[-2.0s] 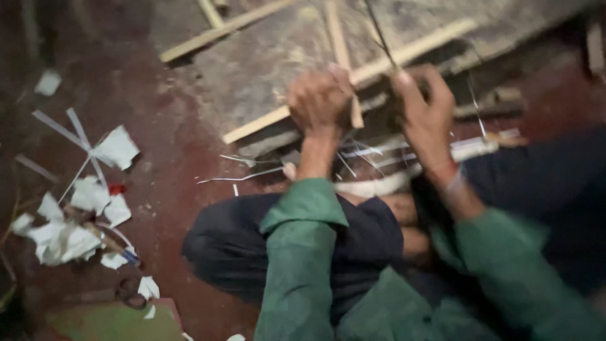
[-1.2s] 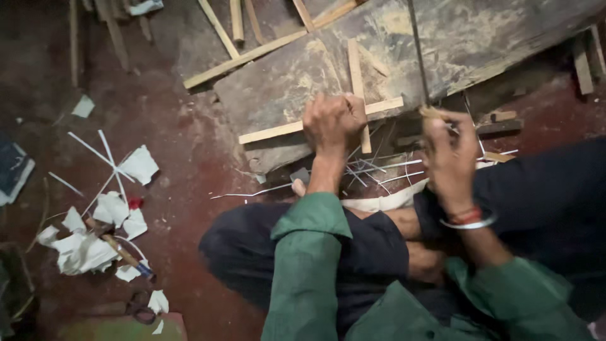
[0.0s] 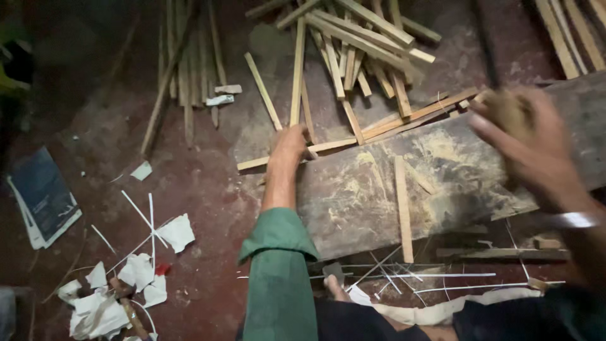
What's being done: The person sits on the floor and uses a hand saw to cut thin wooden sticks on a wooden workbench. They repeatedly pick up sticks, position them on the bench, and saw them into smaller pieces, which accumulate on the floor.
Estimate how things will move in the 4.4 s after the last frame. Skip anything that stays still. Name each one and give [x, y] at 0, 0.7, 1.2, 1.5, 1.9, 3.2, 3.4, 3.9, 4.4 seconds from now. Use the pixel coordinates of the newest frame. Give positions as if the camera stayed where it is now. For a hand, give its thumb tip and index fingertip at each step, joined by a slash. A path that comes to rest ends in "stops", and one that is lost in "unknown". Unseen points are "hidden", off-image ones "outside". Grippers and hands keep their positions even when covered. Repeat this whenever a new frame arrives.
hand saw with wooden handle: [497, 87] [597, 141] outside outside outside outside outside outside outside
short pale wooden stick: [298, 152] [327, 120] [286, 195] [248, 229] [258, 213] [320, 185] [322, 184] [317, 178] [320, 179]
left hand: [310, 158]/[305, 142] [314, 91]/[333, 85] [291, 194]/[295, 180] [262, 194]/[267, 188] [284, 172]/[286, 161] [326, 154]/[331, 144] stops
right hand: [480, 124]/[504, 104] [532, 157]/[539, 150] outside outside outside outside outside outside outside

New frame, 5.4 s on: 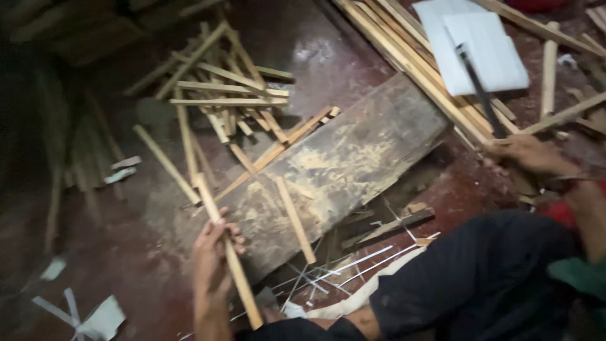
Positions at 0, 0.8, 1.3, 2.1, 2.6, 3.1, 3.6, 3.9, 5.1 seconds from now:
hand saw with wooden handle: [494, 123] [395, 287] [419, 287] [398, 216] [397, 205] [390, 196] [390, 193] [388, 191] [351, 179]
short pale wooden stick: [228, 251] [384, 246] [312, 231] [238, 237] [323, 237] [314, 236] [314, 228] [309, 225] [304, 222]
long pale wooden strip: [417, 81] [444, 133] [456, 141] [331, 203] [331, 203] [331, 203] [331, 203] [328, 202] [337, 191]
left hand: [220, 224]/[226, 212] [410, 261]/[401, 245] [338, 237]/[330, 221] [252, 225]/[247, 211] [334, 238]/[335, 217] [254, 276]/[231, 281] [255, 259]/[232, 258] [248, 256]/[231, 251] [244, 251]/[236, 246]
right hand: [488, 146]/[485, 157] [377, 313]/[362, 311] [397, 323]/[382, 311] [373, 240]/[368, 222] [374, 201]/[376, 204] [367, 200]/[370, 198] [364, 196]/[367, 187] [361, 191]/[366, 185] [356, 195]/[350, 183]

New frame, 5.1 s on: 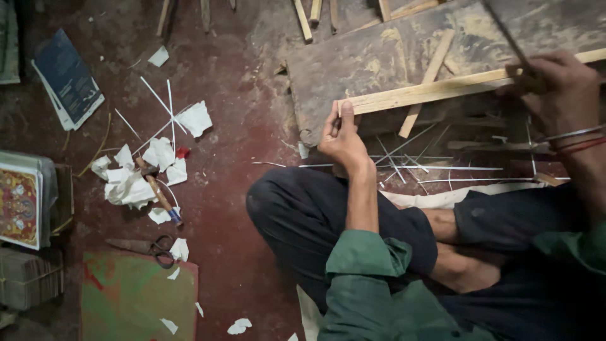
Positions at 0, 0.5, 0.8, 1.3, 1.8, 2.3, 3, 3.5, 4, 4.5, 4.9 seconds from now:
hand saw with wooden handle: [521, 59] [509, 59] [513, 62] [513, 61] [507, 64] [490, 85] [474, 80] [466, 65] [470, 64] [533, 99] [485, 94]
short pale wooden stick: [426, 97] [428, 98] [432, 98] [431, 100] [427, 102] [398, 108] [385, 110] [382, 112] [382, 113] [388, 113] [388, 114]
long pale wooden strip: [478, 79] [483, 82] [488, 81] [489, 81] [490, 82] [511, 82] [518, 78] [522, 76] [527, 76] [535, 78] [532, 80]
left hand: [347, 106]/[338, 100] [346, 107]/[337, 101] [348, 107]/[337, 100] [348, 106]/[336, 100] [405, 120]/[405, 95] [364, 119]/[380, 93] [440, 114]/[448, 87] [449, 104]/[447, 84] [448, 107]/[448, 84] [451, 109]/[451, 82] [454, 107]/[453, 79]
right hand: [512, 84]/[515, 64] [523, 91]/[522, 67] [523, 94]/[521, 72] [527, 96]/[522, 71] [519, 95]/[516, 76] [491, 102]/[488, 78] [477, 96]/[476, 79] [481, 102]/[472, 77] [472, 104]/[473, 78] [514, 113]/[517, 110] [482, 111]/[481, 117]

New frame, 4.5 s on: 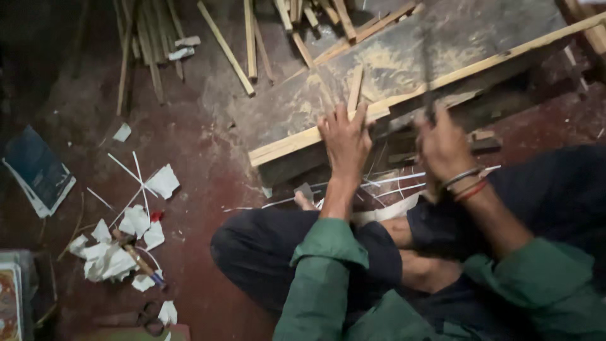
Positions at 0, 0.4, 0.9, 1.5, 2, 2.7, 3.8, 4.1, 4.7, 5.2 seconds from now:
hand saw with wooden handle: [430, 102] [393, 106] [392, 106] [393, 103] [392, 102] [451, 176] [389, 100] [390, 107] [405, 109] [390, 101]
long pale wooden strip: [431, 85] [428, 87] [426, 87] [420, 88] [417, 88] [436, 80] [418, 84] stops
right hand: [419, 116]/[423, 113] [395, 119]/[397, 124] [393, 119]/[400, 123] [394, 117]/[400, 121] [392, 115]/[397, 119] [436, 201]/[446, 181] [390, 121]/[401, 116] [390, 125]/[402, 119] [404, 129]/[417, 129] [389, 116]/[400, 114]

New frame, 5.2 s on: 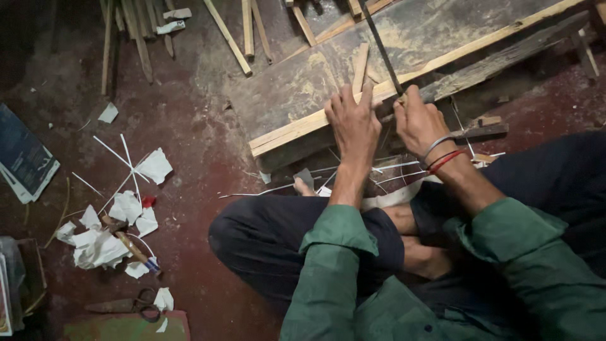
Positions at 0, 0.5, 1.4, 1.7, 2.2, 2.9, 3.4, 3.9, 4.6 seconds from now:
hand saw with wooden handle: [398, 85] [454, 160] [420, 80] [409, 71] [404, 67] [411, 75] [381, 99] [383, 102] [378, 107]
short pale wooden stick: [323, 124] [327, 124] [246, 41] [251, 91] [231, 41] stops
long pale wooden strip: [428, 67] [443, 61] [444, 78] [436, 77] [429, 72] [415, 67] [413, 70] [410, 74] [405, 75]
small flat wooden slat: [358, 85] [358, 85] [358, 85] [358, 85] [345, 85] [341, 92] stops
left hand: [374, 104]/[368, 81] [377, 109]/[369, 85] [254, 44]/[241, 27] [289, 52]/[278, 38] [362, 122]/[353, 86] [353, 97]/[336, 106] [344, 99]/[333, 107] [362, 107]/[351, 91] [361, 104]/[350, 93]
right hand: [396, 102]/[407, 99] [449, 181]/[458, 177] [426, 97]/[422, 71] [425, 100]/[419, 70] [412, 87]/[408, 61] [402, 100]/[413, 87] [387, 115]/[395, 110] [384, 117]/[396, 112] [396, 125]/[393, 118]

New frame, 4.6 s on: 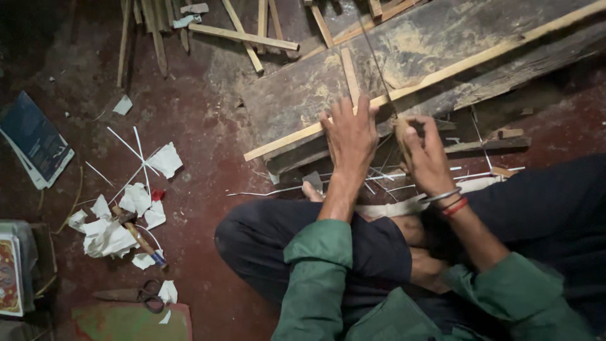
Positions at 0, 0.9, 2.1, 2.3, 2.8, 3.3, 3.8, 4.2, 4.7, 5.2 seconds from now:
hand saw with wooden handle: [393, 112] [391, 91] [395, 112] [402, 139] [399, 143] [394, 153] [386, 106] [404, 145] [404, 143] [399, 130]
long pale wooden strip: [424, 81] [418, 80] [420, 97] [424, 99] [417, 97] [413, 96] [413, 94] [424, 103] [417, 92] [416, 94]
left hand: [375, 109]/[366, 96] [373, 117]/[372, 99] [366, 120]/[365, 108] [372, 114]/[372, 98] [367, 114]/[368, 95] [362, 115]/[363, 97] [369, 123]/[369, 106] [369, 118]/[369, 99] [365, 116]/[365, 93] [370, 123]/[369, 99]
right hand: [410, 132]/[408, 124] [401, 117]/[403, 121] [408, 131]/[412, 123] [403, 135]/[405, 134] [397, 140]/[399, 139] [392, 148]/[396, 151] [399, 130]/[401, 132] [404, 138]/[404, 135] [402, 138]/[407, 127] [405, 138]/[411, 133]

